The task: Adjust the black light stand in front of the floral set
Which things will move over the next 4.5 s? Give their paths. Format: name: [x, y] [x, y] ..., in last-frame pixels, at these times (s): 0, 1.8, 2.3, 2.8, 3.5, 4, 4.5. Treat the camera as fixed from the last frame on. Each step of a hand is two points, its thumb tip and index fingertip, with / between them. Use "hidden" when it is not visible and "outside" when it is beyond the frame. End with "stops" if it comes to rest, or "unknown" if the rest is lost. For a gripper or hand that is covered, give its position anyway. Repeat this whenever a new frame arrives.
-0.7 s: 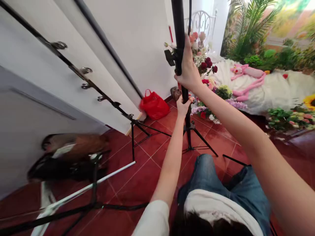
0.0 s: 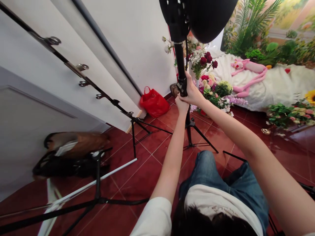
black light stand with dome reflector lamp: [184, 92] [183, 88] [182, 91] [184, 91] [192, 93] [298, 157] [298, 157]
left hand: [188, 94]/[187, 95] [191, 92]/[188, 94] [190, 92]/[188, 95] [190, 93]/[185, 93] [188, 94]/[183, 93] [238, 145]/[235, 137] outside
right hand: [176, 94]/[176, 74] [185, 96]/[190, 98] [191, 94]/[188, 99] unknown

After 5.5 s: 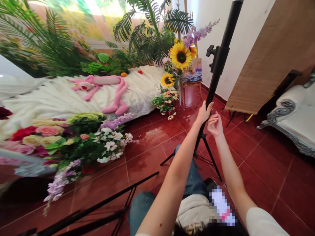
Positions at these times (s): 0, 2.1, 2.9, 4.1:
black light stand with studio lamp: [211, 96] [209, 103] stops
left hand: [212, 103]/[211, 105] [213, 106]/[205, 98] [211, 107]/[211, 105] [212, 107]/[211, 106]
right hand: [214, 114]/[217, 115] [199, 88]/[204, 90] [213, 111]/[214, 107] [212, 111]/[214, 122]

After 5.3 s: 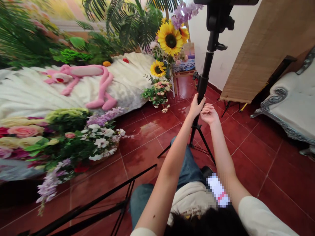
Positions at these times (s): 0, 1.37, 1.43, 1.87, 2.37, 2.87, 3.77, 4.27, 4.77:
black light stand with studio lamp: [201, 93] outside stops
left hand: [204, 98]/[204, 94] outside outside outside outside outside outside outside outside
right hand: [204, 106]/[210, 107] outside outside outside unknown

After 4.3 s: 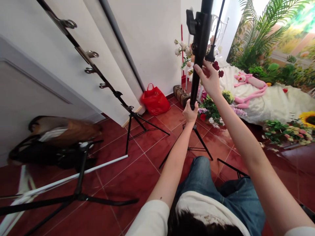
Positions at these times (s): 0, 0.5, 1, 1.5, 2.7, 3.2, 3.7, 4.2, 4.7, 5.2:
black light stand with dome reflector lamp: [194, 96] [197, 95] [197, 93] [194, 95] [197, 95] [202, 96] [245, 157] stops
black light stand with studio lamp: [295, 207] [295, 207] [295, 207] [295, 207] [295, 207] [295, 207] [295, 207] outside outside outside
left hand: [196, 102]/[191, 100] [195, 102]/[190, 100] [194, 102]/[190, 100] [195, 103]/[191, 99] [195, 102]/[190, 100] [195, 103]/[188, 100] [226, 134]/[221, 126] outside outside outside
right hand: [196, 68]/[194, 63] [202, 99]/[196, 100] [197, 92]/[199, 97] unknown

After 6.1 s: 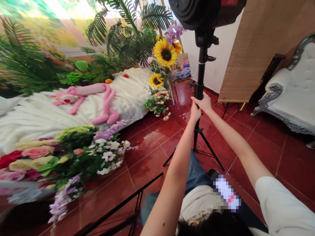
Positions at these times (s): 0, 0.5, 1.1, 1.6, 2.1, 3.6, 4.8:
left hand: [203, 104]/[199, 96] [202, 100]/[200, 101] [200, 99]/[200, 101] [200, 99]/[200, 102] [200, 99]/[201, 102] [200, 100]/[200, 102] [106, 229]/[108, 233]
right hand: [192, 97]/[195, 93] [192, 79]/[193, 80] [195, 77]/[198, 73] [203, 111]/[205, 111] [205, 104]/[203, 112] [202, 108]/[204, 110] [191, 120]/[193, 122]

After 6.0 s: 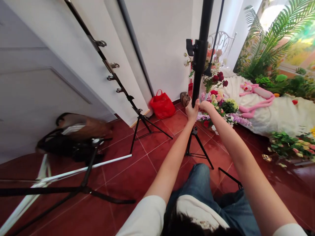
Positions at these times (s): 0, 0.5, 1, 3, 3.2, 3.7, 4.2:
black light stand with dome reflector lamp: [195, 94] [195, 95] [194, 97] [195, 95] [195, 97] [196, 96] [195, 102]

